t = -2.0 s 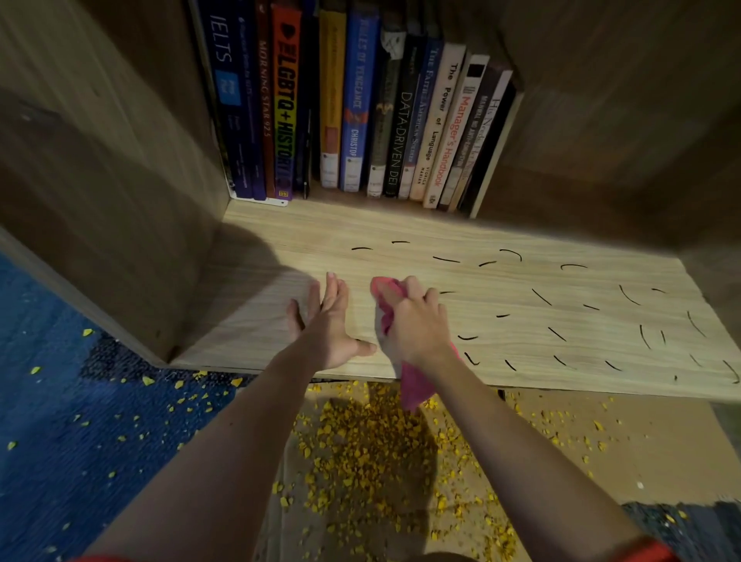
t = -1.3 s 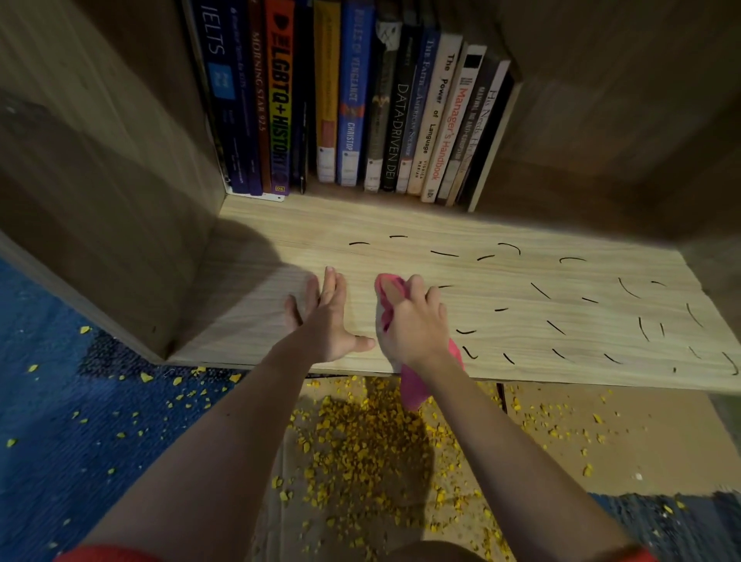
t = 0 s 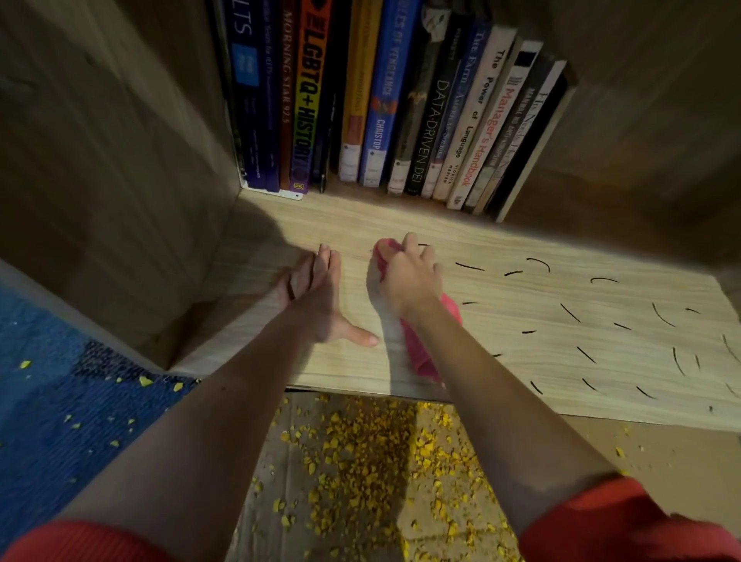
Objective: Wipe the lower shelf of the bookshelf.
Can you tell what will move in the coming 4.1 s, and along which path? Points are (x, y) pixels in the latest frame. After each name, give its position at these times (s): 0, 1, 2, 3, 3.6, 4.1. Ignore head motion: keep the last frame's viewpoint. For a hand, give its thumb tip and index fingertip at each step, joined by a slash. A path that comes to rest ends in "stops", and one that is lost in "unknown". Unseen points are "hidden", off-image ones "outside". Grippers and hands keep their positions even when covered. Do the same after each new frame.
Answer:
pink cloth: (413, 311) (411, 311) (394, 321) (408, 331) (441, 353) (435, 361)
left hand: (378, 343)/(335, 246) (379, 343)/(335, 246) (378, 341)/(335, 245) (349, 316)/(363, 275) (429, 355)/(450, 301) (439, 346)/(446, 323)
right hand: (380, 260)/(381, 248) (388, 263)/(391, 248) (361, 280)/(354, 257) (446, 340)/(434, 297) (496, 396)/(505, 327) (500, 402)/(511, 335)

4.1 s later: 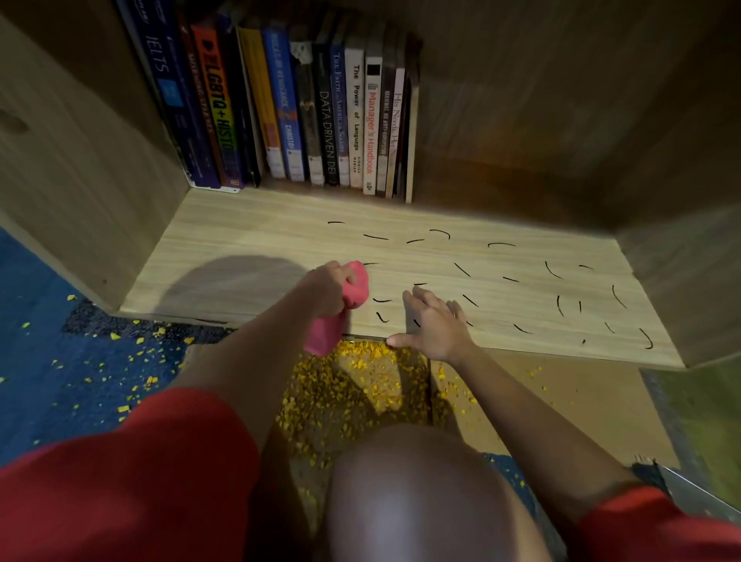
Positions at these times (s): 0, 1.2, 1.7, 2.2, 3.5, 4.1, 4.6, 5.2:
pink cloth: (337, 308) (330, 326) (318, 326) (341, 326) (335, 321) (339, 317) (346, 310) (357, 328)
left hand: (336, 294)/(348, 279) (352, 321)/(369, 291) (342, 320)/(372, 297) (366, 324)/(398, 308) (349, 311)/(370, 295) (366, 312)/(394, 289) (360, 296)/(382, 278) (380, 324)/(412, 301)
right hand: (386, 336)/(404, 287) (392, 334)/(415, 299) (393, 334)/(414, 298) (395, 335)/(415, 298) (399, 333)/(415, 300) stops

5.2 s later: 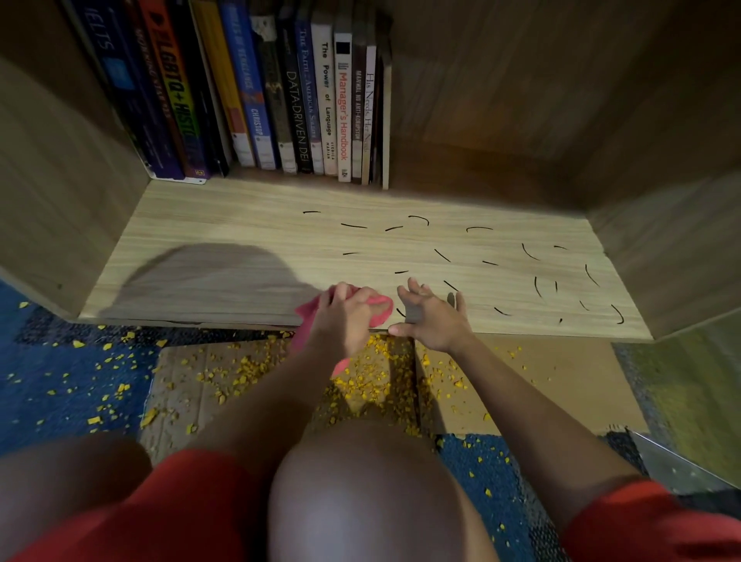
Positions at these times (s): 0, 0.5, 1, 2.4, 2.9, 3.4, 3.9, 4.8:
pink cloth: (339, 321) (358, 320) (346, 316) (355, 318) (354, 315) (353, 318) (345, 311) (348, 313)
left hand: (363, 315)/(394, 290) (375, 311)/(403, 290) (371, 310)/(401, 291) (387, 316)/(414, 295) (383, 315)/(408, 292) (365, 312)/(388, 279) (353, 303)/(370, 278) (353, 308)/(380, 283)
right hand: (387, 326)/(396, 285) (413, 325)/(417, 290) stops

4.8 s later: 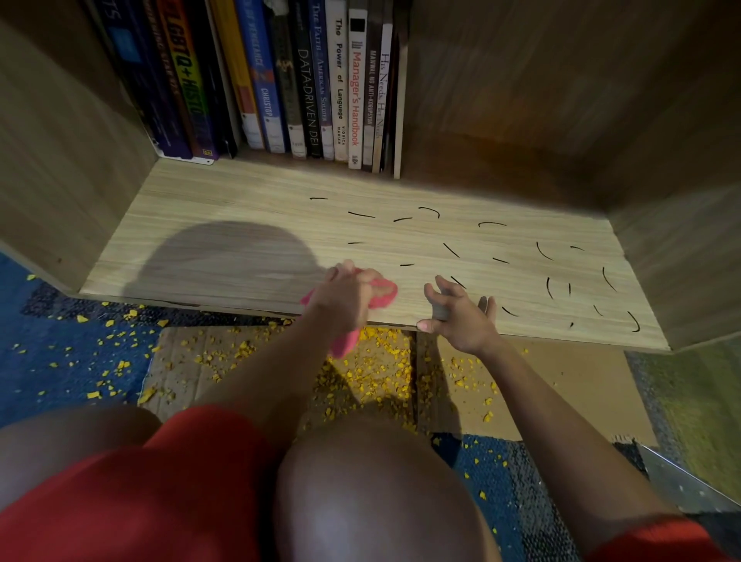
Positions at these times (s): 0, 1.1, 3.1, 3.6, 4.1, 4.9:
pink cloth: (348, 304) (326, 302) (347, 304) (332, 309) (386, 298) (378, 305)
left hand: (354, 299)/(383, 275) (357, 292)/(380, 272) (284, 294)/(283, 279) (290, 305)/(285, 271) (287, 301)/(292, 274) (293, 311)/(272, 262)
right hand: (416, 321)/(422, 285) (416, 322)/(422, 292) (356, 293)/(351, 271) (330, 302)/(325, 278) (350, 302)/(352, 280) (361, 297)/(345, 262)

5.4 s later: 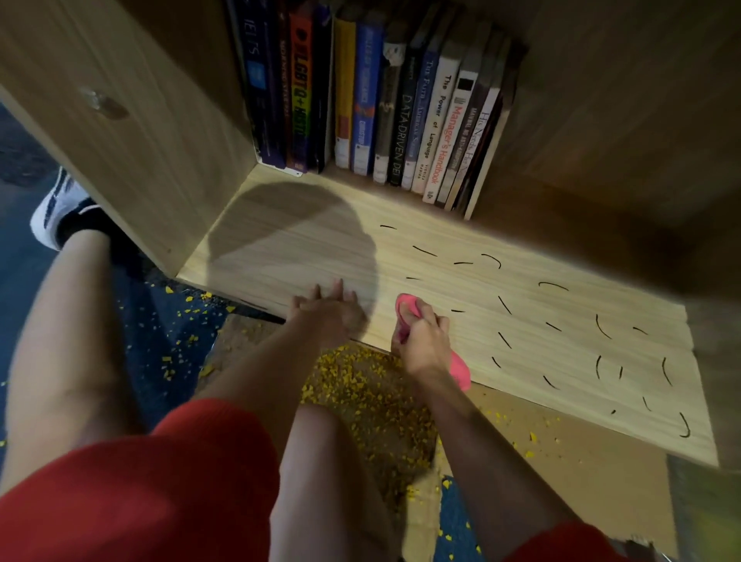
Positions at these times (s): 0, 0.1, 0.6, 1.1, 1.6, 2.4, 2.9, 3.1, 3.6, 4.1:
pink cloth: (421, 342) (419, 341) (417, 349) (414, 340) (401, 348) (409, 353) (419, 330) (399, 334) (420, 329) (416, 324)
left hand: (352, 320)/(353, 288) (352, 317)/(351, 287) (350, 326)/(351, 287) (346, 316)/(351, 285) (341, 319)/(353, 283) (343, 321)/(354, 283) (361, 328)/(355, 261) stops
right hand: (405, 329)/(400, 299) (401, 329)/(399, 298) (410, 340)/(402, 301) (397, 329)/(395, 305) (395, 341)/(378, 307) (411, 345)/(392, 305) (417, 303)/(414, 278) (387, 310)/(387, 287) (417, 300)/(413, 278) (409, 291)/(410, 266)

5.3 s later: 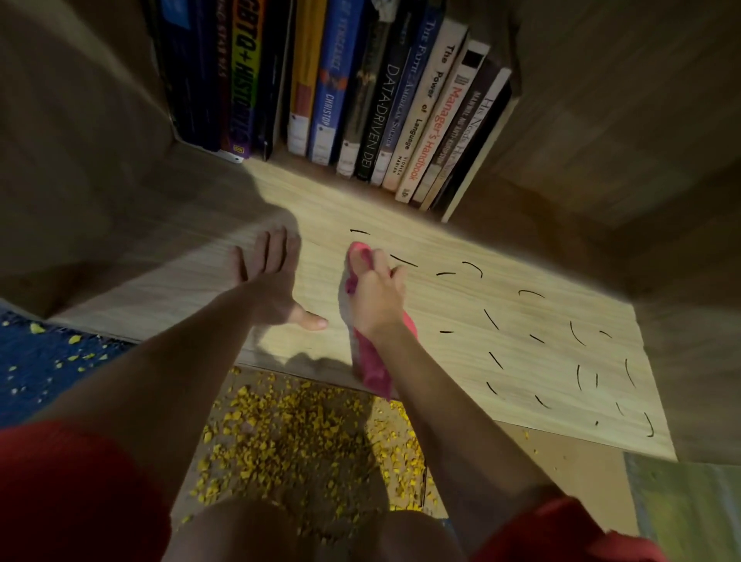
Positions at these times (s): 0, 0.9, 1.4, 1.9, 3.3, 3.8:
pink cloth: (370, 321) (379, 288) (370, 281) (360, 312) (367, 354) (412, 399)
left hand: (327, 329)/(291, 230) (330, 326)/(290, 232) (328, 326)/(290, 233) (328, 327)/(291, 233) (328, 323)/(293, 232) (374, 353)/(368, 299)
right hand: (352, 278)/(353, 245) (367, 245)/(363, 229) (351, 235)/(351, 228) (332, 273)/(327, 249) (348, 320)/(340, 285) (422, 391)/(409, 341)

